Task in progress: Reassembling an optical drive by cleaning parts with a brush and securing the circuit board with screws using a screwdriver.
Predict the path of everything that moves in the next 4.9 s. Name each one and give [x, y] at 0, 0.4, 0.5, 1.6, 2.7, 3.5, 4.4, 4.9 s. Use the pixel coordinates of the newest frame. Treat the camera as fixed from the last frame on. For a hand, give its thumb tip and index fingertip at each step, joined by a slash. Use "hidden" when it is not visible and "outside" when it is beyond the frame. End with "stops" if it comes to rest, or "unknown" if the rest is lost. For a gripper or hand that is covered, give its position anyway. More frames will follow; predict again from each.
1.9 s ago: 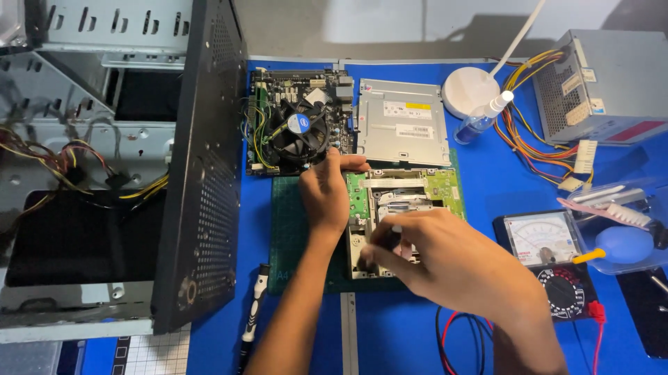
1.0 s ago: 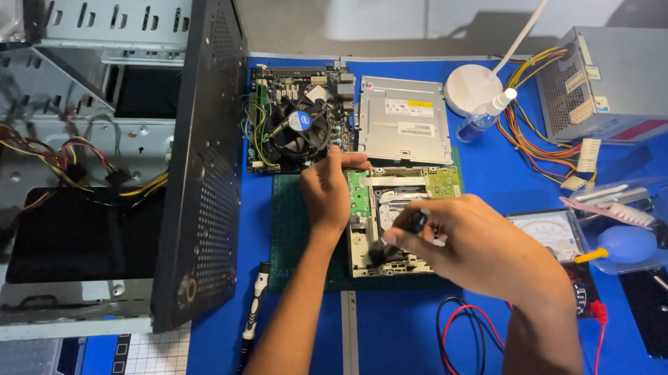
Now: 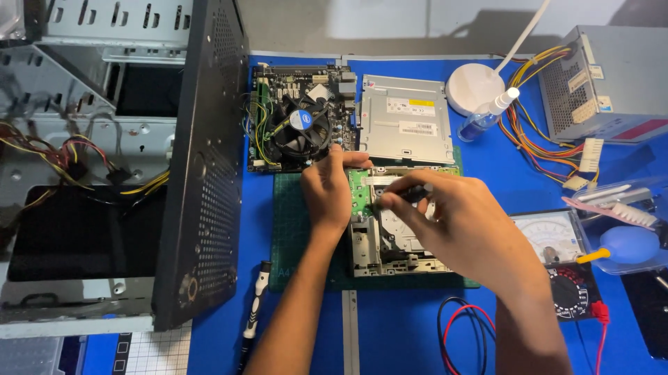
small black cleaning brush: [403, 197] [404, 208] [405, 195] [382, 238] [401, 245] [412, 243] [428, 245] [447, 238]
right hand: [381, 203]/[384, 208] [382, 213]/[387, 225] [385, 197]/[388, 204] [365, 251]/[370, 259] [381, 252]/[392, 266] [393, 248]/[400, 264] [407, 247]/[413, 263] [428, 241]/[433, 258]

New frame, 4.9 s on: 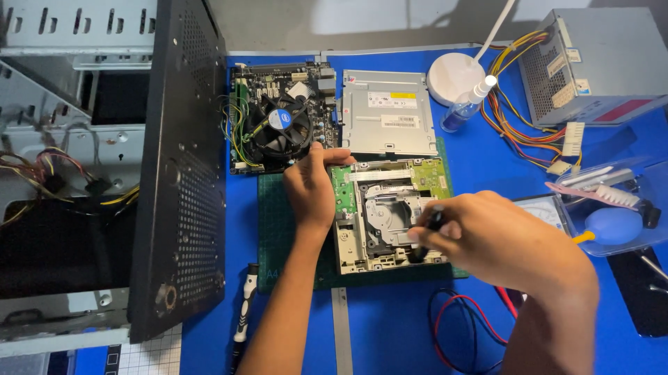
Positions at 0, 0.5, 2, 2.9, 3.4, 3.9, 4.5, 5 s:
small black cleaning brush: [430, 230] [431, 230] [467, 216] [471, 223] [469, 206] [472, 219] [471, 216] [470, 203]
right hand: [411, 234]/[418, 251] [413, 232]/[421, 248] [442, 221]/[464, 245] [442, 228]/[499, 263] [450, 204]/[471, 232] [444, 226]/[498, 263] [441, 223]/[505, 250] [449, 200]/[470, 230]

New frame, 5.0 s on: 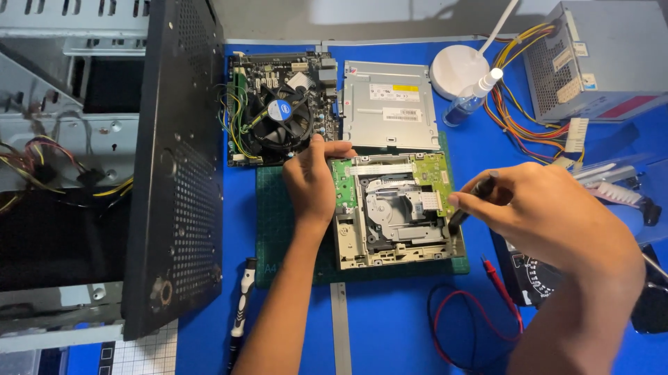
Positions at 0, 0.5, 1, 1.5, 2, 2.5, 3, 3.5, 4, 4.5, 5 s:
small black cleaning brush: [474, 198] [475, 212] [482, 202] [481, 198] [485, 201] [488, 202] [485, 211] [489, 208] [488, 206] [489, 203] [483, 199]
right hand: [453, 195]/[472, 226] [445, 216]/[507, 253] [458, 200]/[469, 227] [469, 202]/[462, 204] [458, 189]/[467, 217] [449, 199]/[470, 219] [469, 194]/[465, 214] [482, 210]/[474, 204] [455, 210]/[473, 213] [471, 200]/[481, 213] [462, 208]/[462, 216]

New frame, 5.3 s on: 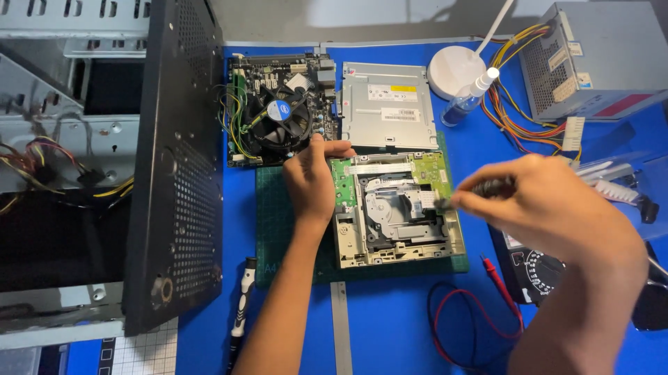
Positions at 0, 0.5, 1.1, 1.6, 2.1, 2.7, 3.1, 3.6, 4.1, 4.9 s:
small black cleaning brush: [478, 192] [474, 179] [466, 185] [476, 189] [476, 174] [475, 177] [476, 174] [477, 195] [484, 176] [475, 182]
right hand: [455, 199]/[453, 208] [450, 186]/[446, 188] [441, 192]/[442, 200] [445, 190]/[454, 206] [448, 175]/[451, 187] [452, 172]/[456, 195] [457, 169]/[457, 187] [452, 201]/[450, 218] [462, 175]/[463, 188] [448, 187]/[450, 202]

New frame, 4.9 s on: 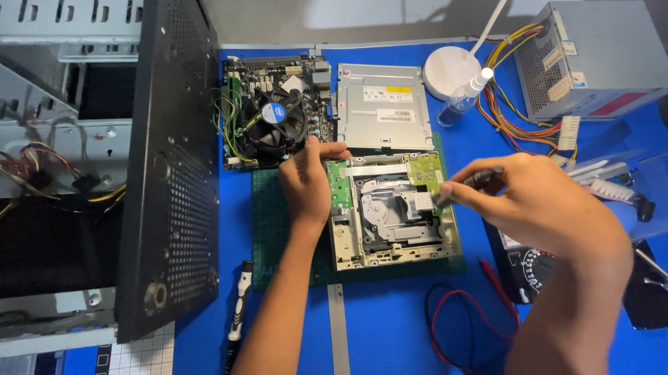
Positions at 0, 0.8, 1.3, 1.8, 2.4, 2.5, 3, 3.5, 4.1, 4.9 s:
small black cleaning brush: [471, 183] [463, 153] [464, 149] [449, 164] [444, 156] [434, 163] [444, 157] [448, 161] [452, 157] [435, 178]
right hand: [443, 189]/[446, 204] [445, 150]/[447, 164] [444, 144]/[445, 153] [420, 162]/[427, 175] [418, 154]/[420, 162] [414, 161]/[418, 177] [419, 160]/[419, 159] [426, 160]/[434, 160] [435, 160]/[435, 159] [413, 186]/[405, 179]

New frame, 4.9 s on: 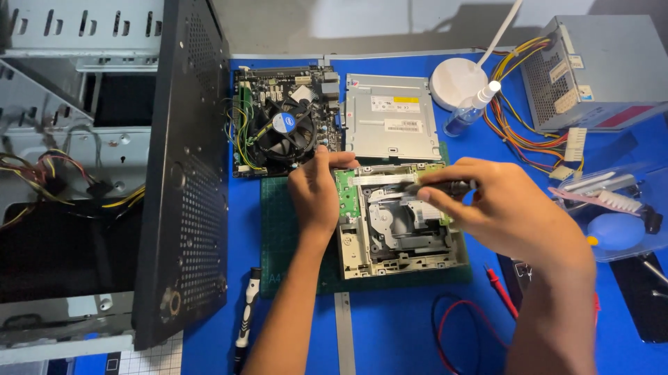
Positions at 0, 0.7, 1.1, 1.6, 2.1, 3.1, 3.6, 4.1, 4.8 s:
small black cleaning brush: [441, 187] [460, 171] [451, 177] [451, 162] [446, 168] [447, 173] [455, 176] [466, 172] [464, 165]
right hand: [420, 196]/[412, 188] [443, 172]/[447, 169] [426, 180]/[428, 171] [433, 166]/[436, 155] [429, 168]/[430, 179] [419, 172]/[422, 182] [422, 180]/[424, 185] [433, 174]/[438, 183] [434, 165]/[447, 168]

